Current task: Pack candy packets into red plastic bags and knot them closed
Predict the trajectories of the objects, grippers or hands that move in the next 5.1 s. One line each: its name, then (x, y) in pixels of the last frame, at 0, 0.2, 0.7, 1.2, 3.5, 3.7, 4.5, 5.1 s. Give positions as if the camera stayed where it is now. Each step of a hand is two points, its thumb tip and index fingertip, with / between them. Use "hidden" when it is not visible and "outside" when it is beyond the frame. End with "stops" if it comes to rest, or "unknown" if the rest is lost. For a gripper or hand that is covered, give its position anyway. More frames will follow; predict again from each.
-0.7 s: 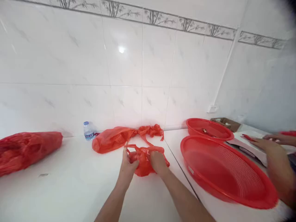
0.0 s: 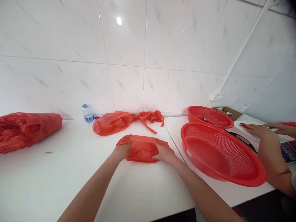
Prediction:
red plastic bag: (144, 149) (145, 149) (144, 148) (147, 150) (150, 150) (149, 150) (141, 150) (136, 149)
small red plastic colander: (210, 118) (210, 118) (210, 118) (210, 118) (168, 118) (160, 121) (159, 121) (167, 123)
right hand: (153, 158)/(152, 147) (153, 148)/(154, 142) (153, 139)/(153, 139) (169, 156)/(162, 152) (174, 128)/(172, 130) (171, 135)/(167, 134) (192, 166)/(187, 158) (173, 145)/(169, 147)

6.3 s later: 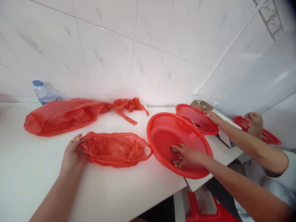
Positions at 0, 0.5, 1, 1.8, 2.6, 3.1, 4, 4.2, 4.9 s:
red plastic bag: (116, 149) (121, 151) stops
bunch of dark red candy packets: hidden hidden (160, 132) (109, 152) stops
red and white candy packet: hidden hidden (178, 149) (178, 149) (176, 139) (175, 134) (128, 161) stops
bright red candy packet: (186, 161) (186, 161) (186, 161) (186, 161) (186, 161) (186, 161) (186, 161) (175, 153) (148, 134)
left hand: (82, 138)/(81, 136) (93, 139)/(91, 134) stops

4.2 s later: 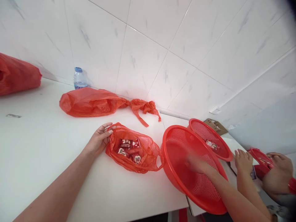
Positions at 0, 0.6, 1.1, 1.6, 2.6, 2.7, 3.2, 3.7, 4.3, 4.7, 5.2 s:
red plastic bag: (134, 150) (133, 150) (132, 150) (131, 150) (135, 152) (135, 154) (135, 152) (155, 146) (145, 148) (143, 136) (136, 137)
small red plastic colander: (194, 168) (194, 168) (194, 168) (181, 140) (171, 119) stops
bright red candy packet: (187, 166) (164, 139) (132, 146) (132, 146) (132, 146) (132, 146) (132, 146) hidden hidden hidden hidden
left hand: (113, 131)/(112, 124) (113, 131)/(112, 124) (114, 130)/(112, 123) (114, 130)/(112, 123) (114, 131)/(111, 124) (113, 131)/(111, 123) (111, 131)/(109, 123) (128, 99)/(122, 88) (112, 147)/(106, 122) (130, 129)/(129, 127) (121, 125)/(125, 126)

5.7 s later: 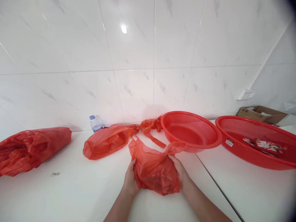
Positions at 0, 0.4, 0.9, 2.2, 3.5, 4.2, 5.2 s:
red plastic bag: (156, 170) (158, 178) (159, 179) (157, 185) (160, 190) (159, 189) (161, 184)
left hand: (138, 160)/(143, 159) (145, 165)/(148, 161) (143, 162)/(148, 164) (145, 165)/(145, 167) (151, 170)/(153, 169) (151, 170)/(148, 158) (147, 168)/(150, 163)
right hand: (167, 155)/(161, 157) (165, 162)/(162, 159) (168, 158)/(170, 166) (156, 172)/(154, 163) (164, 162)/(154, 173) (156, 174)/(153, 166) (167, 160)/(163, 158)

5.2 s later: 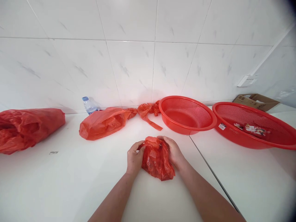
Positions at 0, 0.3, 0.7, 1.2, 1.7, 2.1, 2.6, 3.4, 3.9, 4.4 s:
red plastic bag: (157, 159) (156, 152) (156, 150) (155, 150) (155, 153) (153, 154) (153, 153) (158, 159) (139, 157) (26, 179)
left hand: (144, 147)/(146, 142) (133, 142)/(133, 140) (127, 141)/(128, 140) (138, 145)/(137, 136) (144, 149)/(143, 137) (139, 145)/(141, 138) (139, 144)/(141, 138) (153, 157)/(149, 140) (130, 155)/(133, 142) (12, 181)/(15, 172)
right hand: (163, 139)/(159, 138) (171, 138)/(172, 137) (174, 140)/(173, 137) (169, 136)/(173, 132) (164, 140)/(161, 138) (165, 139)/(162, 141) (164, 142)/(161, 136) (163, 143)/(158, 142) (165, 143)/(159, 140) (161, 144)/(156, 142)

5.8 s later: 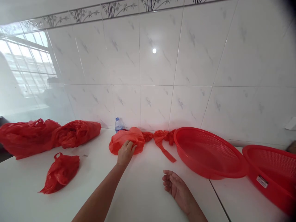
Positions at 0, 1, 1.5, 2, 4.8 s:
red plastic bag: (131, 143) (138, 192) (153, 185) (150, 178) (160, 184)
red bag of spare plastic bags: (126, 139) (132, 153) stops
left hand: (134, 145)/(134, 147) (147, 168)/(143, 173) (149, 161)/(149, 166) (140, 160)/(141, 165) (142, 188)/(149, 180)
right hand: (171, 175)/(165, 172) (163, 181)/(159, 176) (164, 179)/(158, 174) (167, 178)/(165, 173) (172, 192)/(166, 181)

